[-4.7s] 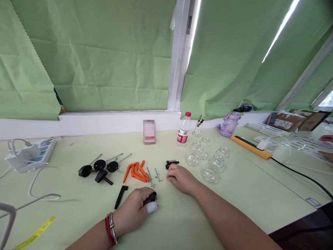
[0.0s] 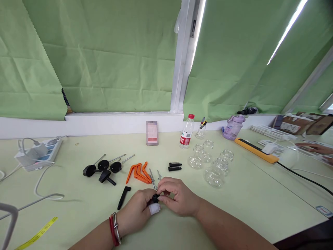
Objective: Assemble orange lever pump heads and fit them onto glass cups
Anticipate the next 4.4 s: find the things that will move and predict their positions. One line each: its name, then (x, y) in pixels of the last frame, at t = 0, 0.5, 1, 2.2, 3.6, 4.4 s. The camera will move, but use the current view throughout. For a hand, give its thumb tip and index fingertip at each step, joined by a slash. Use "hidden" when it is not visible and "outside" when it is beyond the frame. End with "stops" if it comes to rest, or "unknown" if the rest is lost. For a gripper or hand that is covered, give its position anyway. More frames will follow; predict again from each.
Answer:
black plastic lever handle: (155, 199) (155, 197) (149, 197) hidden (125, 196) (125, 196)
black plastic lever handle: (175, 169) (175, 169) (175, 169) (175, 173) (161, 198) (151, 195)
left hand: (160, 205)/(158, 207) (158, 206)/(159, 198) (151, 199)/(153, 202) (125, 195)/(135, 193) (158, 200)/(164, 199) (155, 195)/(156, 195)
right hand: (161, 200)/(157, 199) (160, 197)/(160, 197) (159, 198)/(155, 198) (179, 174)/(175, 173) (167, 192)/(163, 192) (177, 170)/(172, 169)

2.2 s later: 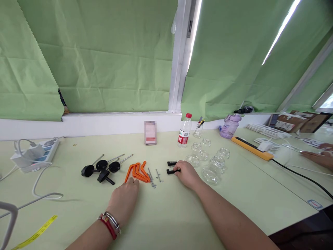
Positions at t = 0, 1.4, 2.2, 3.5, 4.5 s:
black plastic lever handle: (173, 172) (159, 195) (149, 192) stops
small metal spring: hidden hidden hidden (167, 179) (171, 187)
left hand: (124, 194)/(134, 192) (156, 198)/(162, 197) (153, 193)/(154, 193) stops
right hand: (177, 172)/(173, 172) (165, 190)/(161, 190) (175, 168)/(170, 168) (171, 179)/(166, 182) (172, 192)/(168, 190)

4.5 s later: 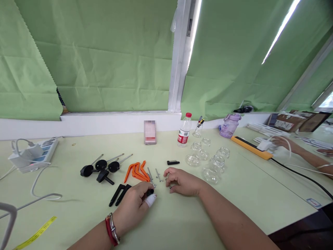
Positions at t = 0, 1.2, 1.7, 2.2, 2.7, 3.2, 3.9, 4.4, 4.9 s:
left hand: (154, 194)/(155, 194) (155, 194)/(155, 194) (155, 195)/(155, 194) (154, 195)/(155, 195) (155, 194)/(155, 195) (154, 193)/(152, 199) (154, 194)/(152, 201) (155, 195)/(151, 201) (156, 196)/(155, 200)
right hand: (172, 192)/(168, 190) (172, 193)/(167, 189) (168, 182)/(165, 185) (166, 172)/(169, 181) (166, 171)/(169, 180) (170, 168)/(173, 176) (168, 178)/(166, 179) (166, 176)/(165, 179) (156, 189)/(151, 190)

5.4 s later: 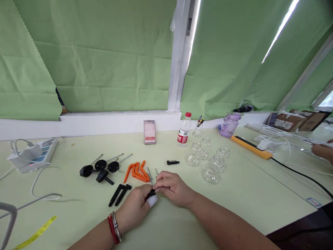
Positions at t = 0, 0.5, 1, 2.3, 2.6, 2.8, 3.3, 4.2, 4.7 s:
small metal spring: hidden (172, 175) (166, 173) (156, 189) hidden hidden hidden hidden hidden
left hand: (155, 196)/(154, 200) (156, 196)/(151, 202) (155, 196)/(152, 202) (158, 196)/(160, 199) (158, 196)/(159, 201) (158, 197)/(157, 201) (151, 193)/(154, 189) (127, 198)/(142, 192) (126, 194)/(138, 191)
right hand: (156, 191)/(151, 192) (173, 176)/(173, 173) (168, 175)/(162, 176) (159, 190)/(157, 192) (159, 193)/(157, 196) (158, 195)/(156, 197) (160, 186)/(155, 188) (176, 167)/(171, 165) (176, 169)/(172, 169)

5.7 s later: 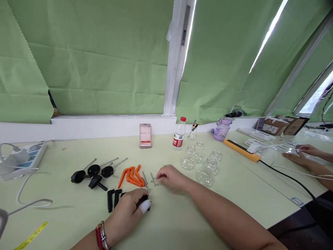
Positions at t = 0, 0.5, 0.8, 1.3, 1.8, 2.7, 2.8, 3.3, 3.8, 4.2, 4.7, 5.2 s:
black plastic lever handle: (143, 199) (146, 198) (147, 202) (148, 208) (148, 209) (148, 210) (148, 210) (148, 210) (148, 204) stops
small metal spring: hidden hidden (162, 167) (161, 170) (160, 173) (158, 175) (158, 175) (157, 175) (156, 175) hidden hidden hidden
left hand: (148, 200)/(148, 205) (150, 199)/(148, 206) (151, 201)/(149, 207) (152, 205)/(150, 209) (152, 206)/(148, 212) (153, 206)/(148, 212) (153, 207)/(149, 211) (152, 207)/(149, 212) (152, 206)/(151, 209) (152, 206)/(151, 208) (152, 208)/(152, 207) (152, 209)/(150, 211)
right hand: (160, 180)/(157, 181) (169, 168)/(165, 170) (166, 169)/(160, 171) (158, 171)/(158, 170) (163, 172)/(157, 171) (162, 174)/(161, 175) (162, 174)/(160, 175) (161, 173)/(159, 176) (159, 173)/(157, 175) (156, 173)/(154, 177) stops

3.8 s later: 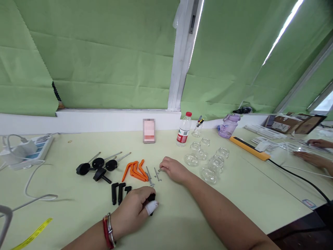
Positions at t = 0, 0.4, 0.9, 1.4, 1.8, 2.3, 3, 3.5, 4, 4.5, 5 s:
small metal spring: (159, 170) hidden hidden hidden (166, 175) (166, 175) hidden hidden hidden hidden hidden
right hand: (163, 168)/(160, 170) (159, 168)/(158, 172) (159, 169)/(158, 173) (159, 168)/(157, 172) (166, 167)/(165, 169) (163, 170)/(161, 170) (158, 170)/(155, 172) (159, 171)/(156, 173) (159, 171)/(156, 174) (157, 180)/(153, 182) (156, 193)/(152, 195)

